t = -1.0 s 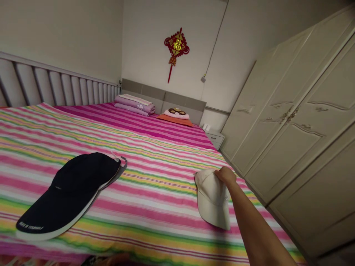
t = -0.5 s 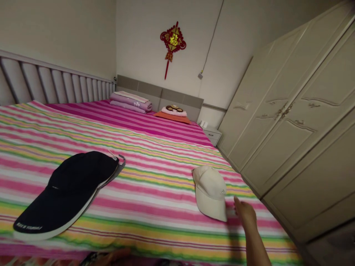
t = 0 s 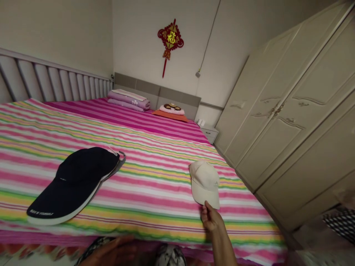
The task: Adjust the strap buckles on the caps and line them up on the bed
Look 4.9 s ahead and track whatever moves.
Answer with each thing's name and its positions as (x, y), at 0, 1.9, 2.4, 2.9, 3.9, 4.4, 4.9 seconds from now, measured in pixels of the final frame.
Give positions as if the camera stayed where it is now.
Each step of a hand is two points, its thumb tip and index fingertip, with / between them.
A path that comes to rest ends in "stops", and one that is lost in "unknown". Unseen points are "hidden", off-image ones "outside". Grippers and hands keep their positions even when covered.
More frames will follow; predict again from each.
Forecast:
beige baseball cap: (205, 183) (166, 212) stops
navy baseball cap: (78, 179) (82, 180) (80, 155) (137, 225) (120, 229) (117, 236) (140, 236)
left hand: (118, 238)/(132, 237) (28, 219)/(30, 223) (44, 188)/(41, 184) outside unknown

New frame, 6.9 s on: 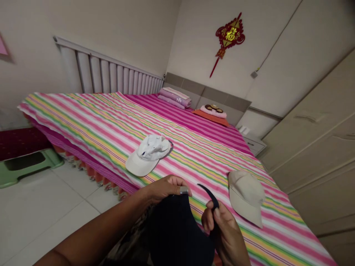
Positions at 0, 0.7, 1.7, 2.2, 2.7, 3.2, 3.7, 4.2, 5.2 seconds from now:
navy baseball cap: (179, 233) (176, 236) (174, 236) (173, 236) (174, 237) (174, 239) (173, 240) (174, 241) (176, 247)
left hand: (189, 191)/(191, 194) (190, 203)/(194, 199) (183, 190)/(188, 187) (183, 191)/(187, 187) (185, 194)/(188, 188) (185, 196)/(188, 190) (185, 198)/(188, 191) (185, 199)/(188, 193) (187, 202)/(189, 196)
right hand: (216, 207)/(207, 207) (190, 204)/(188, 193) (200, 199)/(200, 211) (197, 199)/(198, 211) (195, 199)/(194, 207) (194, 197)/(193, 207) (192, 198)/(192, 205) (191, 199)/(192, 207) (191, 201)/(192, 209)

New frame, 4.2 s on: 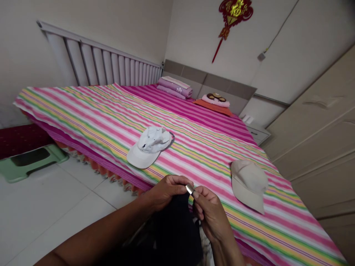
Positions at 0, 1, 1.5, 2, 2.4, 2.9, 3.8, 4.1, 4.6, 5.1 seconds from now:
navy baseball cap: (177, 231) (180, 236) (179, 237) (178, 237) (181, 240) (186, 238) (190, 248) (190, 248) (188, 253) (187, 255)
left hand: (188, 191)/(190, 184) (190, 193)/(192, 187) (188, 193)/(190, 187) (189, 195)/(189, 187) (190, 192)/(191, 187) (188, 186)/(184, 179) (183, 196)/(179, 192) (185, 195)/(184, 190) (194, 211)/(187, 219) (192, 213)/(186, 219)
right hand: (194, 190)/(195, 198) (194, 192)/(195, 200) (194, 196)/(199, 196) (192, 197)/(197, 195) (191, 199)/(191, 188) (194, 203)/(194, 201) (196, 213)/(201, 213) (194, 213)/(199, 214) (200, 205)/(196, 208) (204, 226)/(203, 240)

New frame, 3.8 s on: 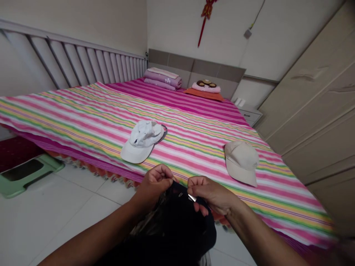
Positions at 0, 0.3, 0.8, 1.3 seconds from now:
left hand: (174, 181)/(170, 178) (176, 180)/(175, 176) (185, 192)/(181, 200) (184, 194)/(180, 201)
right hand: (187, 193)/(192, 193) (185, 194)/(190, 194) (189, 186)/(187, 190) (195, 204)/(197, 216)

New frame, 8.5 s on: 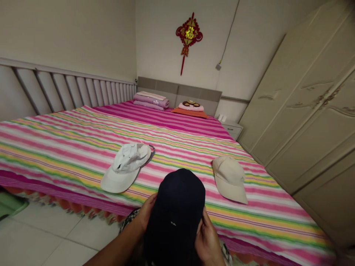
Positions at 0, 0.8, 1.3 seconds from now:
navy baseball cap: (176, 214) (188, 199) (196, 172)
left hand: (160, 191)/(169, 194) (174, 186)/(178, 182) (184, 166)/(185, 163)
right hand: (202, 205)/(196, 201) (209, 204)/(201, 201) (206, 195)/(207, 200)

